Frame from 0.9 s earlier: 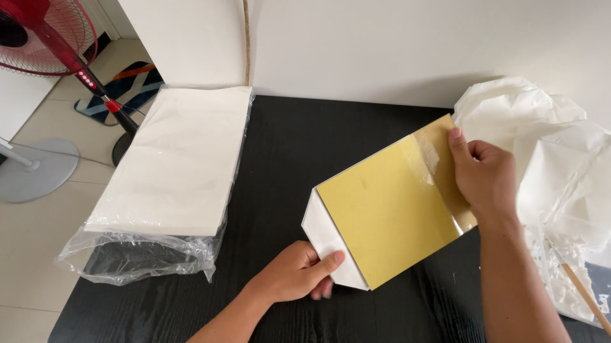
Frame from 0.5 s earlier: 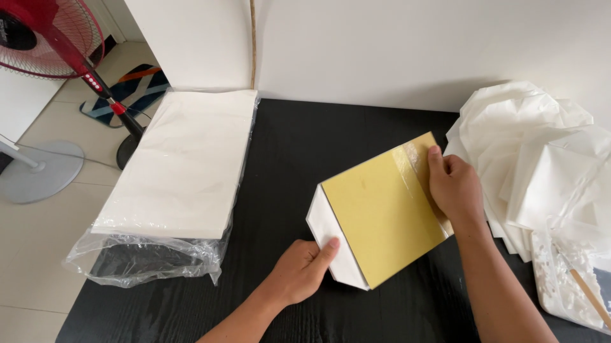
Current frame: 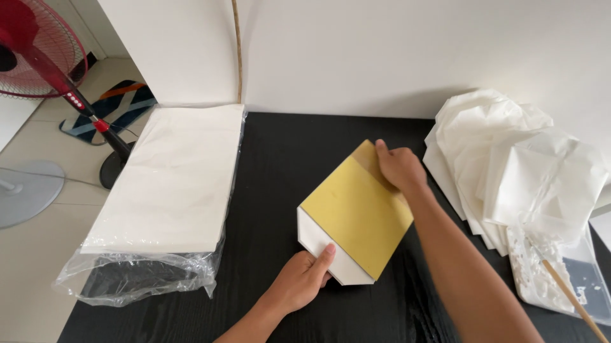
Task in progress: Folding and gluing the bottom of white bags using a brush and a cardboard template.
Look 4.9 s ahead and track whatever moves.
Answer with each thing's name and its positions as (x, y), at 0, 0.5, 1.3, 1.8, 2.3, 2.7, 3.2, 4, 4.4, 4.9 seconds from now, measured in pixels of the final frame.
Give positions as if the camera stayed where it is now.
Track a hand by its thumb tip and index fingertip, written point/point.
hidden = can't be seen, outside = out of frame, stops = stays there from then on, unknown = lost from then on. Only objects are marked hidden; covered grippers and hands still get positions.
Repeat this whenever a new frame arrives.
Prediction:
yellow cardboard template: (356, 212) (335, 198) (337, 194) (337, 196) (328, 223) (337, 200) stops
white paper bag: (327, 248) (316, 236) (319, 242) (268, 261) (215, 280) (314, 252) (372, 293) (361, 273) (360, 283) (365, 254)
left hand: (334, 246)/(314, 285) (323, 236)/(310, 277) (320, 248)/(312, 291) unknown
right hand: (377, 143)/(385, 172) (352, 135)/(366, 161) (356, 130)/(373, 154) (359, 134)/(357, 156) (345, 148)/(363, 169) (381, 179)/(336, 191) (394, 235)/(377, 232) (385, 227)/(377, 226) (392, 236)/(381, 230) (406, 209)/(394, 213)

